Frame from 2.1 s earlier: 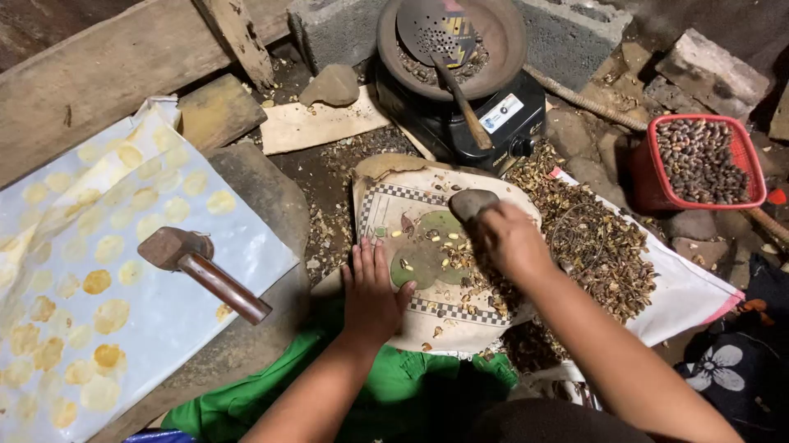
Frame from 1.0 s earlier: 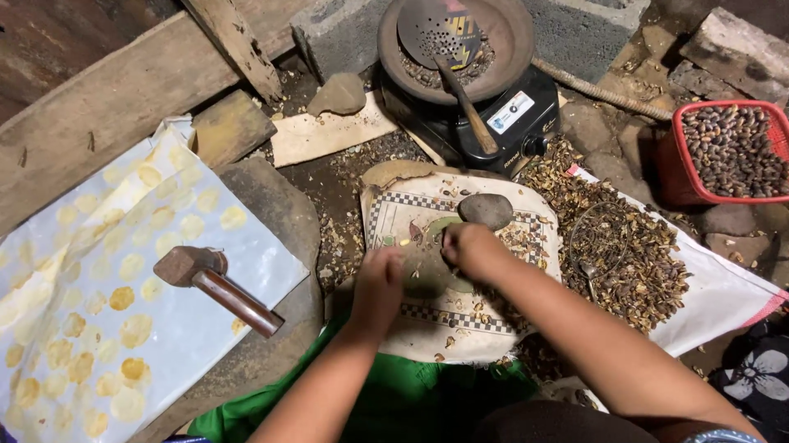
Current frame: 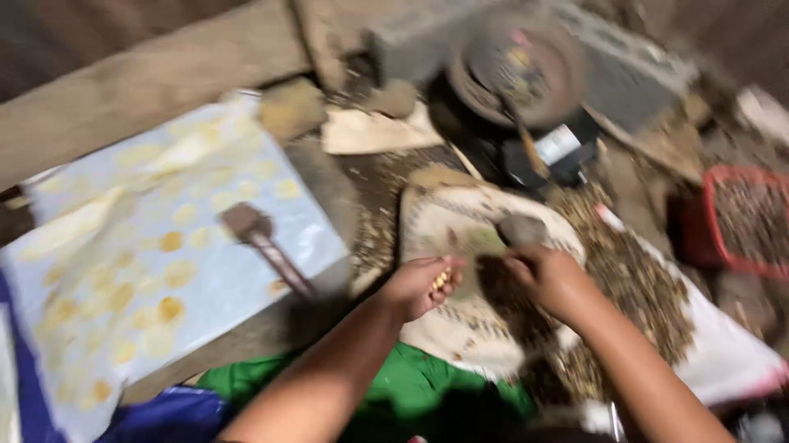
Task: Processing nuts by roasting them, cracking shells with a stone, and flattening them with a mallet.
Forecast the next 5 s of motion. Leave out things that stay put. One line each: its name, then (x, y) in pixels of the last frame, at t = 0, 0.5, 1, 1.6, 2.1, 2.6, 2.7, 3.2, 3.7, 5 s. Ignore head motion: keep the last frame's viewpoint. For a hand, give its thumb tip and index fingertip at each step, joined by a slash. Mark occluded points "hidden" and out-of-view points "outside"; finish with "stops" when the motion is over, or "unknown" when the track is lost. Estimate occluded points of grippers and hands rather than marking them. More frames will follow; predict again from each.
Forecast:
metal mallet with brown handle: (259, 239) (259, 239) (244, 210) (174, 266) (192, 254) (206, 259) (192, 242) (178, 259) (187, 260) (159, 272)
white plastic sheet with flattened yellow chips: (173, 265) (173, 265) (163, 276) (164, 278) (145, 283) (103, 290) (94, 287) (94, 287) (116, 288) (136, 287)
handful of pale shelled kernels: (443, 281) (131, 243) hidden hidden hidden hidden hidden hidden hidden hidden
left hand: (447, 262)/(460, 266) (151, 235)/(157, 243) (132, 282)/(131, 272) (165, 275)/(167, 269) (163, 283)/(165, 274) (130, 293)/(115, 278) (127, 296)/(120, 282) (121, 297)/(113, 292) (147, 305)/(139, 300) (180, 308)/(175, 293)
right hand: (510, 267)/(508, 255) (300, 270)/(309, 255) (245, 222)/(273, 219) (198, 266)/(211, 257) (203, 270)/(226, 252) (212, 263)/(239, 246) (207, 265)/(236, 251) (183, 278)/(214, 260) (198, 277)/(227, 262) (173, 300)/(199, 282)

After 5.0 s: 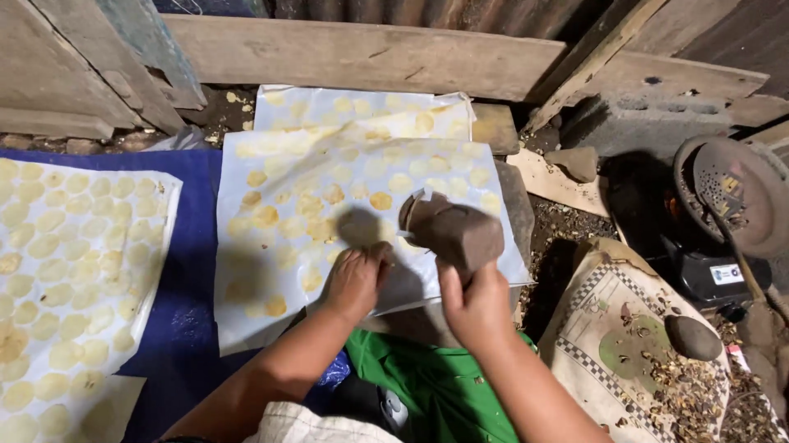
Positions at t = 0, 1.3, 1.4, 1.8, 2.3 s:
metal mallet with brown handle: (459, 239) (424, 279) (437, 267) (451, 265) (428, 271)
left hand: (385, 265)/(386, 250) (332, 249)/(333, 235) (330, 250)/(332, 239) (389, 284)/(402, 275) (371, 271)/(351, 234)
right hand: (445, 267)/(462, 259) (426, 296)/(447, 290) (432, 287)/(455, 283) (445, 286)/(465, 285) (427, 287)/(448, 284)

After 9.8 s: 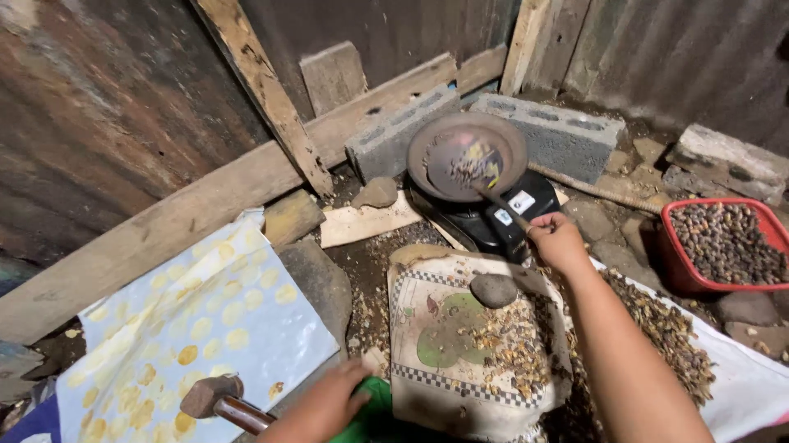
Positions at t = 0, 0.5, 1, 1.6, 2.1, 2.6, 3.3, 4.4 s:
rounded grey cracking stone: (493, 289) (493, 289) (493, 289) (489, 283) (460, 308) (466, 312) (474, 295) (457, 290)
perforated skimmer with wooden handle: (472, 169) (468, 219) (466, 161) (462, 152) stops
scoop of dark roasted nuts: (466, 170) (469, 217) hidden hidden hidden hidden hidden hidden
left hand: (364, 394)/(370, 370) (457, 329)/(461, 310) (453, 321)/(447, 300) (444, 318)/(440, 310) (437, 320)/(434, 300) (442, 309)/(439, 294) (452, 312)/(448, 300) (431, 314)/(433, 303)
right hand: (528, 229)/(533, 226) (580, 293)/(579, 282) (555, 242)/(556, 229) (485, 305)/(476, 278) (457, 314)/(457, 290) (461, 318)/(467, 293) (466, 305)/(474, 281) (450, 290)/(455, 267)

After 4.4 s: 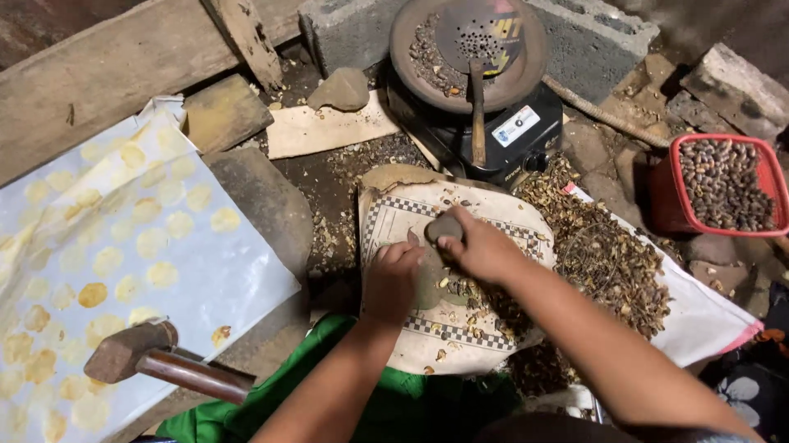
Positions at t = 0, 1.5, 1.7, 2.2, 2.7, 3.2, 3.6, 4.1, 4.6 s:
rounded grey cracking stone: (445, 230) (422, 240) (434, 228) (421, 232) (418, 228) (403, 246) (411, 231) (461, 224) (468, 226)
left hand: (416, 260)/(419, 247) (397, 251)/(401, 237) (393, 252)/(397, 239) (397, 259)/(396, 240) (386, 252)/(388, 243) (390, 263)/(379, 232) (405, 271)/(384, 235) (401, 269)/(384, 234) (400, 269)/(405, 261)
right hand: (443, 235)/(449, 205) (422, 254)/(424, 226) (428, 238)/(438, 212) (422, 249)/(428, 222) (417, 245)/(422, 217) (403, 261)/(400, 233) (405, 241)/(416, 209) (458, 247)/(448, 212) (456, 279)/(456, 277)

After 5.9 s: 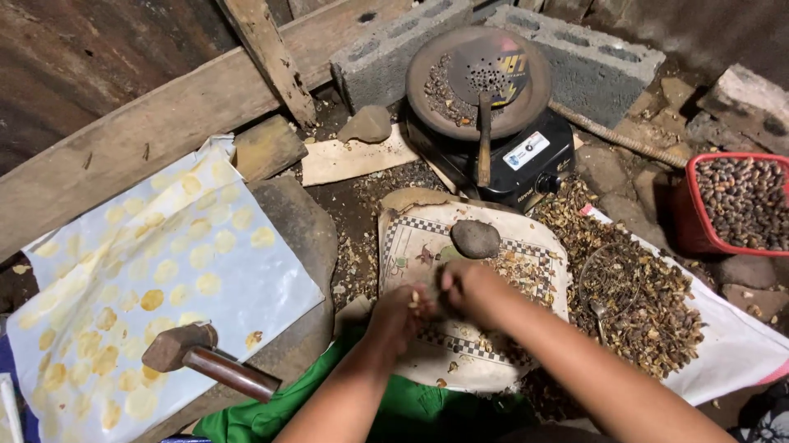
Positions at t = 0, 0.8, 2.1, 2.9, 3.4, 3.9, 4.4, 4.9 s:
metal mallet with brown handle: (197, 356) (190, 362) (232, 233) (219, 231) (225, 258) (200, 249) (227, 259) (218, 271)
white plastic sheet with flattened yellow chips: (166, 299) (166, 299) (148, 338) (154, 335) (132, 341) (136, 334) (126, 346) (119, 338)
handful of pale shelled kernels: (415, 300) (89, 335) hidden (107, 336) (107, 336) (107, 336) hidden hidden
left hand: (414, 289)/(424, 288) (124, 304)/(132, 300) (134, 310)/(129, 301) (219, 287)/(207, 270) (124, 338)/(118, 329) (212, 294)/(206, 273) (122, 347)/(85, 336) (110, 330)/(91, 322)
right hand: (451, 289)/(451, 282) (199, 382)/(219, 345) (222, 256)/(247, 237) (205, 269)/(226, 259) (214, 284)/(241, 265) (188, 283)/(209, 269) (215, 285)/(243, 266) (218, 289)/(245, 264)

